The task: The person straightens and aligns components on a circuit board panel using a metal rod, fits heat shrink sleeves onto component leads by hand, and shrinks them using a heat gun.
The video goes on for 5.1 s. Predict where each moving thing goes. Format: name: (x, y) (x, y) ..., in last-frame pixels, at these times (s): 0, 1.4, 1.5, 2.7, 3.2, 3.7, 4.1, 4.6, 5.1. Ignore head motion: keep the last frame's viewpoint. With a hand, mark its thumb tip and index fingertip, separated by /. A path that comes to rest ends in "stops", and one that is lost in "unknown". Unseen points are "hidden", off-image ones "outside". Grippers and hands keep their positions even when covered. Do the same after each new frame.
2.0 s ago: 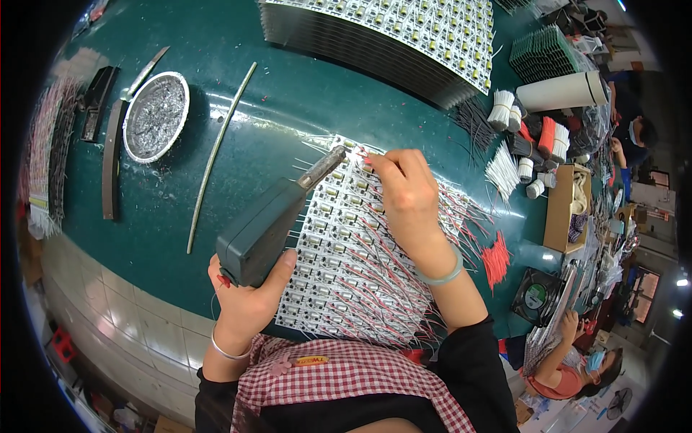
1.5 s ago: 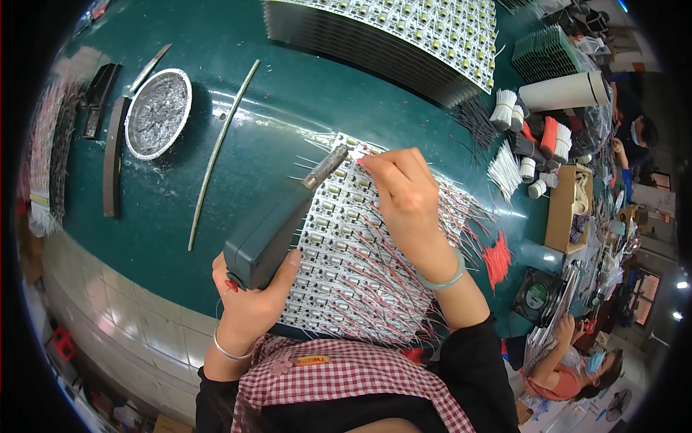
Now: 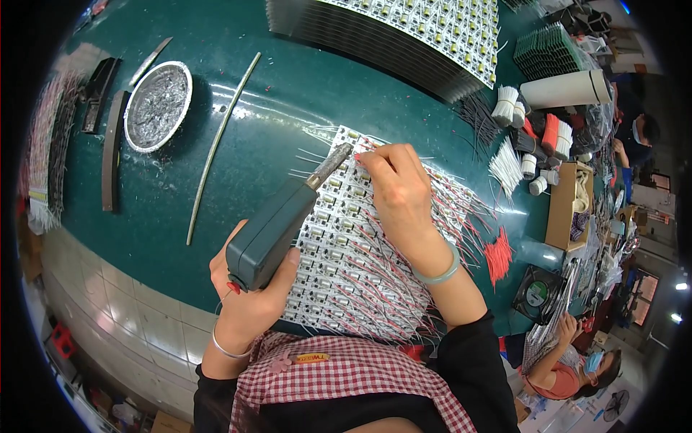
dark green soldering gun: (278, 224) (289, 236) (289, 236) (277, 253) (282, 252) (268, 261) (272, 269) (280, 270) (263, 277)
left hand: (293, 252)/(282, 235) (292, 262)/(289, 251) (293, 261)/(288, 251) (286, 281)/(279, 264) (287, 277)/(282, 269) (279, 286)/(271, 270) (280, 294)/(272, 279) (283, 292)/(278, 285) (275, 301)/(267, 284)
right hand: (374, 169)/(366, 159) (371, 188)/(360, 172) (371, 188)/(360, 172) (364, 201)/(357, 186) (367, 203)/(355, 186) (366, 203)/(358, 186) (359, 220)/(349, 200) stops

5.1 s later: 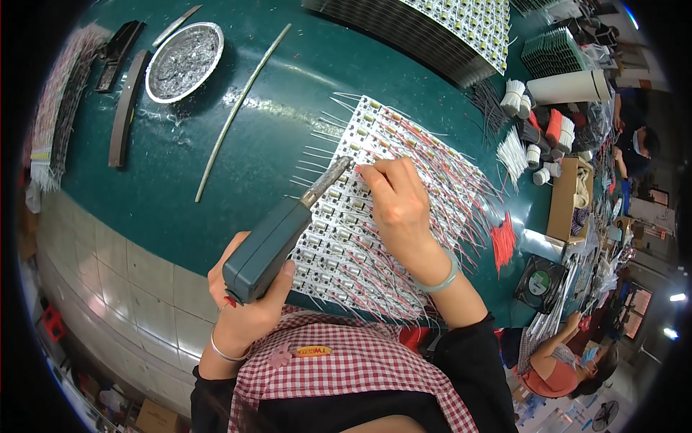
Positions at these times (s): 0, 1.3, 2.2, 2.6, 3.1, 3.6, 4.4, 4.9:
dark green soldering gun: (275, 238) (269, 252) (277, 266) (274, 266) (262, 275) (273, 280) (261, 286) (266, 294)
left hand: (285, 264)/(279, 245) (283, 276)/(276, 264) (284, 286)/(277, 274) (281, 287)/(276, 281) (272, 298)/(266, 282) (278, 299)/(273, 288) (272, 308)/(267, 294) (274, 312)/(269, 300)
right hand: (373, 186)/(367, 168) (370, 203)/(359, 182) (362, 216)/(353, 198) (363, 216)/(353, 197) (363, 220)/(352, 205) (356, 230)/(346, 211) (357, 229)/(347, 211) (348, 242)/(341, 226)

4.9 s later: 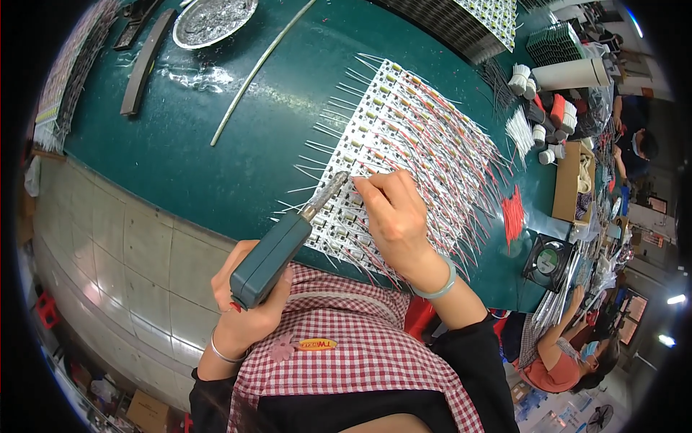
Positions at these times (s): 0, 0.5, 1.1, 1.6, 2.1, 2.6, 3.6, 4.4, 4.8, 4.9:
dark green soldering gun: (277, 249) (280, 247) (267, 256) (271, 262) (273, 261) (251, 268) (268, 273) (242, 268) (253, 272) (255, 274)
left hand: (283, 270)/(279, 255) (285, 269)/(283, 260) (275, 282)/(271, 266) (277, 282)/(275, 270) (278, 284)/(274, 273) (268, 290)/(260, 272) (273, 294)/(271, 282) (263, 291)/(255, 276) (267, 290)/(259, 275) (269, 294)/(261, 278)
right hand: (366, 199)/(361, 179) (368, 199)/(361, 177) (368, 203)/(361, 183) (359, 211)/(354, 192) (357, 205)/(352, 194) (366, 221)/(356, 194) (348, 212)/(350, 214) (351, 211)/(349, 210) (349, 218)/(351, 221) (349, 217)/(352, 220)

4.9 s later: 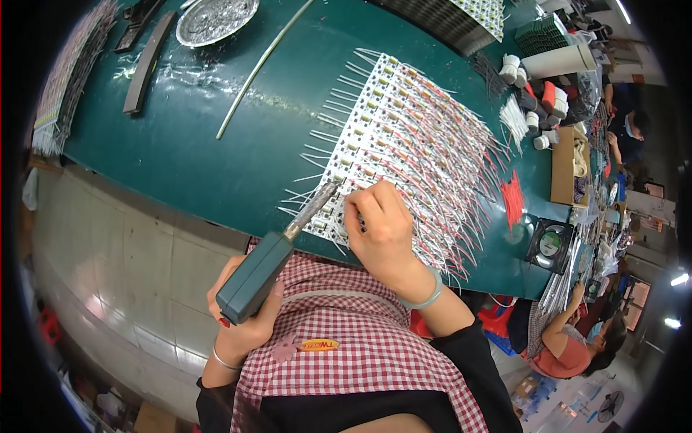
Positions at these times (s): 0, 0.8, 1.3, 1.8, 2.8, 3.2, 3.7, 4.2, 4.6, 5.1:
dark green soldering gun: (262, 266) (266, 270) hidden (113, 126) (120, 190) (124, 221) (245, 272) (270, 277) (274, 280) (253, 279)
left hand: (276, 287)/(269, 270) (275, 288)/(270, 276) (66, 175)/(54, 165) (138, 142)/(128, 134) (151, 205)/(132, 190) (159, 240)/(139, 224) (269, 298)/(253, 278) (282, 298)/(275, 287) (282, 298)/(278, 290) (274, 298)/(259, 282)
right hand: (354, 205)/(357, 207) (352, 203)/(354, 201) (350, 207)/(351, 204) (418, 107)/(421, 103) (408, 88)/(407, 76) (408, 60)/(410, 59) (353, 205)/(356, 203) (347, 209)/(352, 208) stops

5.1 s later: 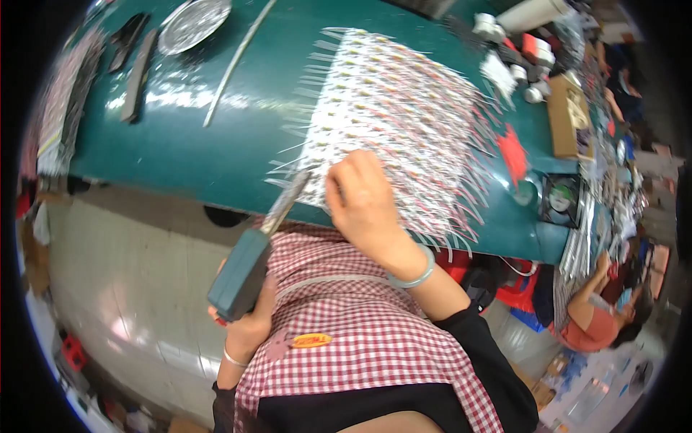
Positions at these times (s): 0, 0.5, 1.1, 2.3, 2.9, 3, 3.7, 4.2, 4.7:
dark green soldering gun: (247, 263) (224, 241) (217, 253) (264, 268) (258, 275) (258, 274) (263, 269) (244, 278) (222, 264)
left hand: (269, 281)/(253, 266) (250, 263)/(234, 243) (248, 269)/(233, 252) (276, 288)/(268, 277) (274, 292)/(265, 282) (274, 291)/(265, 281) (275, 287)/(269, 277) (266, 292)/(257, 282) (249, 279)/(230, 261)
right hand: (334, 182)/(336, 178) (503, 129)/(505, 130) (494, 88)/(495, 93) (331, 197)/(337, 196) (330, 197)/(338, 197) (330, 197)/(338, 197) (328, 194)/(336, 195) (327, 194)/(336, 193) (330, 202)/(336, 199)

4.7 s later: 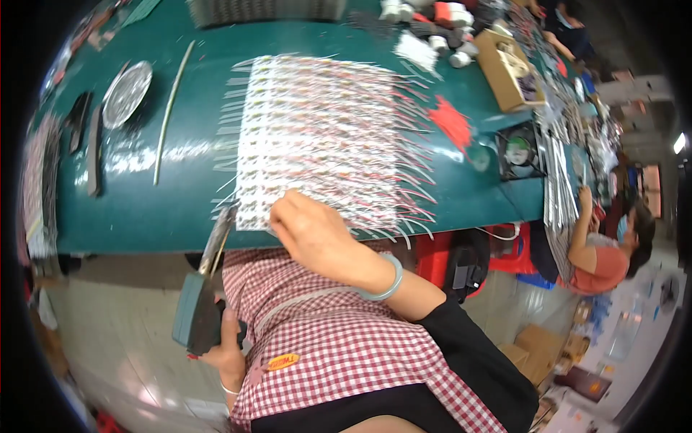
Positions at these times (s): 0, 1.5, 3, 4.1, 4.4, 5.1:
dark green soldering gun: (199, 301) (188, 282) (187, 288) (186, 285) (177, 289) (139, 243)
white circuit board panel with red and white wires: (319, 139) (319, 139) (319, 139) (319, 139) (319, 139) (276, 159)
left hand: (226, 311)/(206, 297) (217, 293)/(199, 283) (216, 298)/(198, 288) (214, 299)/(189, 286) (207, 300)/(185, 288) (165, 256)/(142, 244)
right hand: (277, 224)/(280, 220) (269, 208)/(273, 206) (277, 206)/(283, 205) (283, 230)/(279, 226) (295, 221)/(291, 217) (292, 233)/(279, 215)

